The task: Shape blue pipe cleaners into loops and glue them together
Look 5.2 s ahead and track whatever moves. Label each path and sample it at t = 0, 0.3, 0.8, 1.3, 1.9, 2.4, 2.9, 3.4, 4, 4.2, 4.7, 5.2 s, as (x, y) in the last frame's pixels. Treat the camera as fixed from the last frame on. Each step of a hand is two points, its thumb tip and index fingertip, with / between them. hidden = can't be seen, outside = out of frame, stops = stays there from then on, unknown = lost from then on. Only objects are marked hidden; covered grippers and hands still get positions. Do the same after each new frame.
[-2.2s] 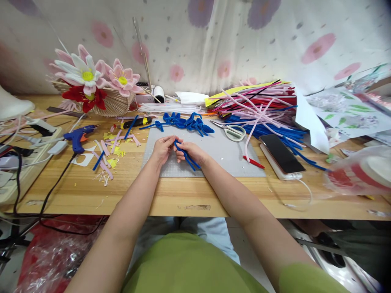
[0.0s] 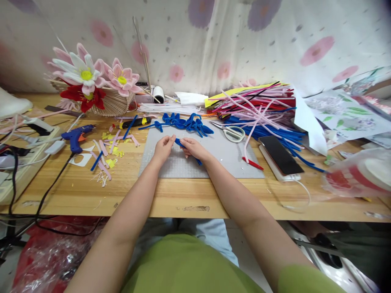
left hand: (176, 135)/(172, 144) (175, 138)/(172, 147) (176, 137)/(174, 142) (176, 138)/(174, 141) (175, 139)/(174, 142) (176, 137)/(175, 138) (174, 136)/(172, 137) (175, 136)/(173, 135) (173, 136)/(171, 134) (173, 135)/(171, 134) (173, 132)/(175, 133) (177, 135)/(182, 137)
right hand: (178, 139)/(181, 146) (175, 144)/(176, 150) (176, 148)/(175, 151) (177, 146)/(177, 147) (178, 147)/(178, 147) (177, 148)/(181, 145) (175, 145)/(177, 148) (178, 145)/(179, 147) (176, 144)/(177, 147) (174, 145)/(175, 151) (174, 145)/(174, 149) (172, 147)/(175, 155)

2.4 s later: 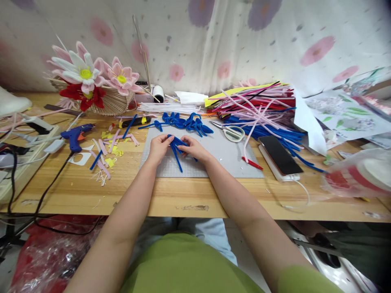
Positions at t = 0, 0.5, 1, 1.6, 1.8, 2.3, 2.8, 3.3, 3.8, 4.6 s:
blue pipe cleaner petal with stem: (175, 144) (173, 144) (174, 144) (173, 143) (172, 144) (173, 141) (175, 139) (181, 144) (183, 140) (188, 138)
left hand: (175, 137)/(174, 137) (173, 135)/(171, 137) (174, 136)/(172, 134) (172, 135)/(171, 133) (172, 134)/(170, 133) (172, 132)/(174, 132) (177, 134)/(181, 136) (184, 140)/(187, 144) (183, 142)/(187, 143) (187, 141)/(187, 149)
right hand: (177, 147)/(181, 144) (175, 145)/(177, 147) (177, 145)/(179, 146) (176, 143)/(177, 147) (174, 144)/(174, 150) (174, 144)/(173, 148) (172, 146)/(174, 154) (181, 138)/(185, 145) (183, 135)/(183, 139) (183, 137)/(184, 141)

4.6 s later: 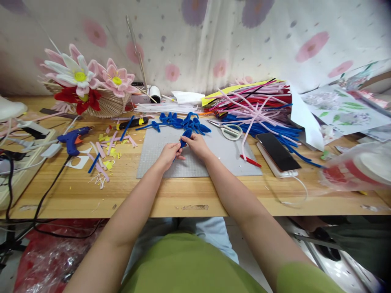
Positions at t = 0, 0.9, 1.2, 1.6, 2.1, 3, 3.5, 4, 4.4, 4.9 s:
left hand: (184, 141)/(185, 149) (184, 142)/(185, 148) (182, 143)/(182, 148) (185, 143)/(186, 149) (185, 145)/(188, 148) (187, 147)/(185, 152) (183, 147)/(185, 149) (184, 145)/(185, 147) (183, 142)/(184, 147) (189, 149)/(186, 142)
right hand: (181, 137)/(182, 141) (181, 138)/(187, 143) (181, 141)/(188, 146) (180, 140)/(186, 144) (180, 138)/(183, 141) (182, 138)/(183, 142) (180, 141)/(181, 142) (180, 141)/(180, 144) (178, 138)/(178, 143) (183, 133)/(184, 140)

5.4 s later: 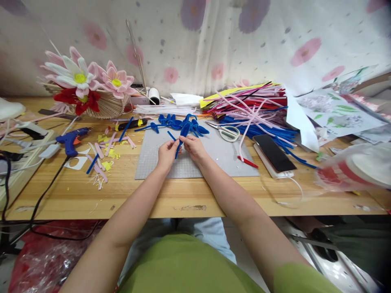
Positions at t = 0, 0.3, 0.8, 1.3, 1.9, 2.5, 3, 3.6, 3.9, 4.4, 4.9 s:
blue pipe cleaner petal with stem: (184, 134) (184, 135) (182, 134) (182, 135) (182, 132) (175, 133) (175, 132) (182, 134) stops
left hand: (182, 140)/(181, 143) (183, 144)/(182, 147) (180, 140)/(179, 145) (180, 143)/(183, 145) (181, 139)/(181, 144) (176, 142)/(178, 144) (174, 139)/(175, 142) (182, 143)/(182, 145) (183, 146)/(182, 145) (182, 143)/(181, 147) (180, 140)/(181, 145)
right hand: (180, 135)/(184, 141) (179, 136)/(183, 142) (177, 137)/(184, 144) (177, 137)/(181, 145) (179, 138)/(180, 143) (178, 142)/(178, 145) (176, 144)/(177, 145) (177, 140)/(179, 142) stops

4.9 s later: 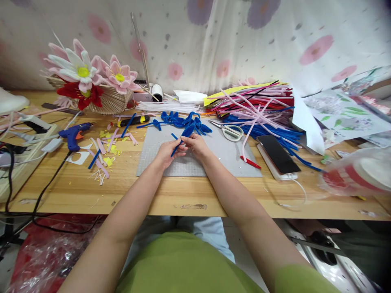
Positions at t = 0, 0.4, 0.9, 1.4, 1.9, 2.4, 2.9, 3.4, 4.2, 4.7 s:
blue pipe cleaner petal with stem: (188, 133) (190, 132) (187, 133) (177, 131) (179, 131) (187, 134) (185, 138) (189, 133) stops
left hand: (182, 138)/(183, 143) (183, 141)/(180, 136) (182, 140)/(181, 139) (180, 139)/(177, 140) (181, 139)/(176, 140) (182, 146)/(175, 136) (183, 148)/(178, 139) (180, 140)/(173, 135) (182, 142)/(182, 142) (187, 147)/(182, 145)

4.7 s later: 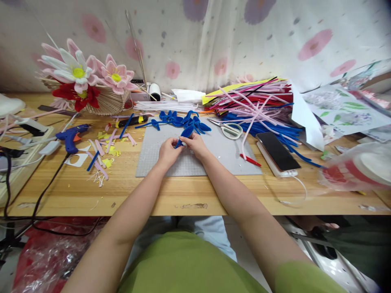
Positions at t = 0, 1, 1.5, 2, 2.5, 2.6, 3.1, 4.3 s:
blue pipe cleaner petal with stem: (186, 133) (192, 131) (189, 132) (184, 135) (185, 139) (185, 138) (181, 139) (183, 147)
left hand: (186, 147)/(181, 145) (181, 140)/(177, 135) (179, 140)/(179, 138) (187, 145)/(185, 149) (186, 144)/(185, 149) (185, 141)/(185, 147) (186, 148)/(186, 149) (191, 152)/(190, 156)

